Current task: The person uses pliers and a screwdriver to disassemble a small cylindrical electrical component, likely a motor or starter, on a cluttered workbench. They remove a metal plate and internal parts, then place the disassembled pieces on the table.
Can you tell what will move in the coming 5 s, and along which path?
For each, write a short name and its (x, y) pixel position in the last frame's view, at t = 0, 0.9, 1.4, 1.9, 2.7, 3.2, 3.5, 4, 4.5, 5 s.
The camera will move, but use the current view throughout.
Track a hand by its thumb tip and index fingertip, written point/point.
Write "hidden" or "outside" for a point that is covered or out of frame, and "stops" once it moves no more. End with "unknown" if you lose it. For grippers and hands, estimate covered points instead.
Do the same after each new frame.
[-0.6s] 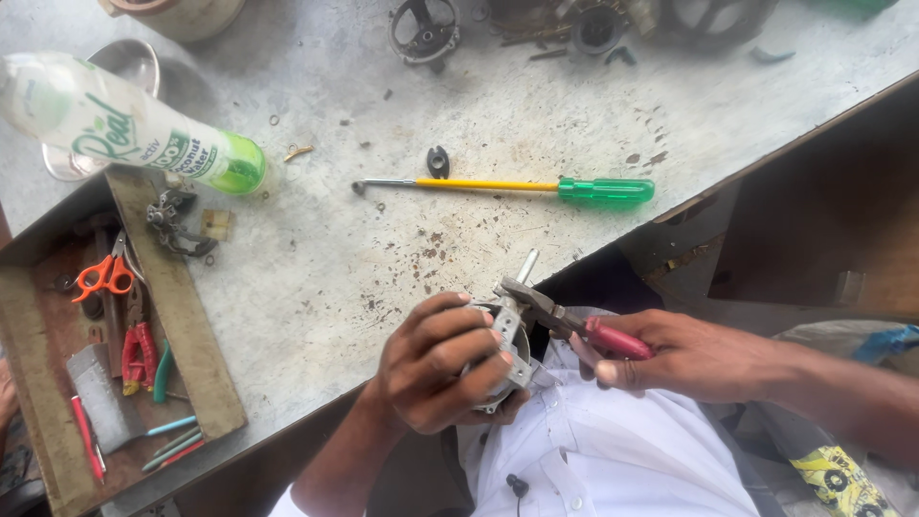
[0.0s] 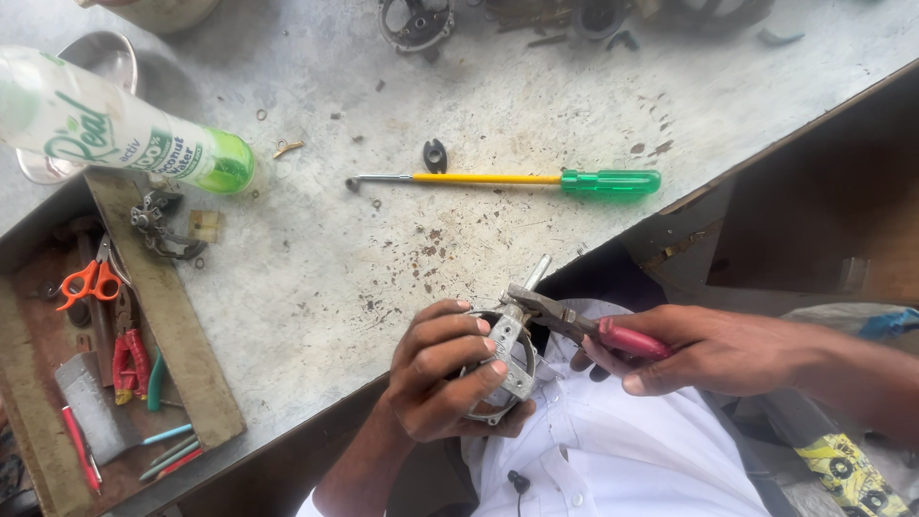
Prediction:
red-handled pliers: (586, 327) (568, 323) (565, 330) (549, 346) (547, 282) (544, 265) (535, 267) (537, 257) (513, 226) (513, 212)
round metal motor housing: (497, 366) (492, 361) (477, 365) (456, 370) (429, 310) (422, 309) (409, 302) (434, 288) (396, 257) (381, 242)
short steel shaft: (534, 279) (522, 275) (516, 277) (504, 282) (522, 237) (517, 219) (507, 200) (502, 225) (477, 158) (471, 144)
left hand: (538, 410)/(502, 372) (536, 406)/(499, 372) (519, 418)/(480, 374) (494, 413)/(443, 364) (379, 351)/(410, 294) (374, 333)/(399, 259) (448, 358)/(377, 281) (359, 269)/(414, 266) (418, 307)/(360, 234) (363, 279)/(305, 202)
right hand: (617, 390)/(597, 364) (579, 363)/(572, 357) (598, 408)/(609, 386) (587, 431)/(575, 412) (588, 321)/(548, 267) (592, 302)/(552, 265) (577, 341)/(553, 314) (577, 277)/(542, 230) (561, 289)/(542, 271) (552, 279)/(543, 261)

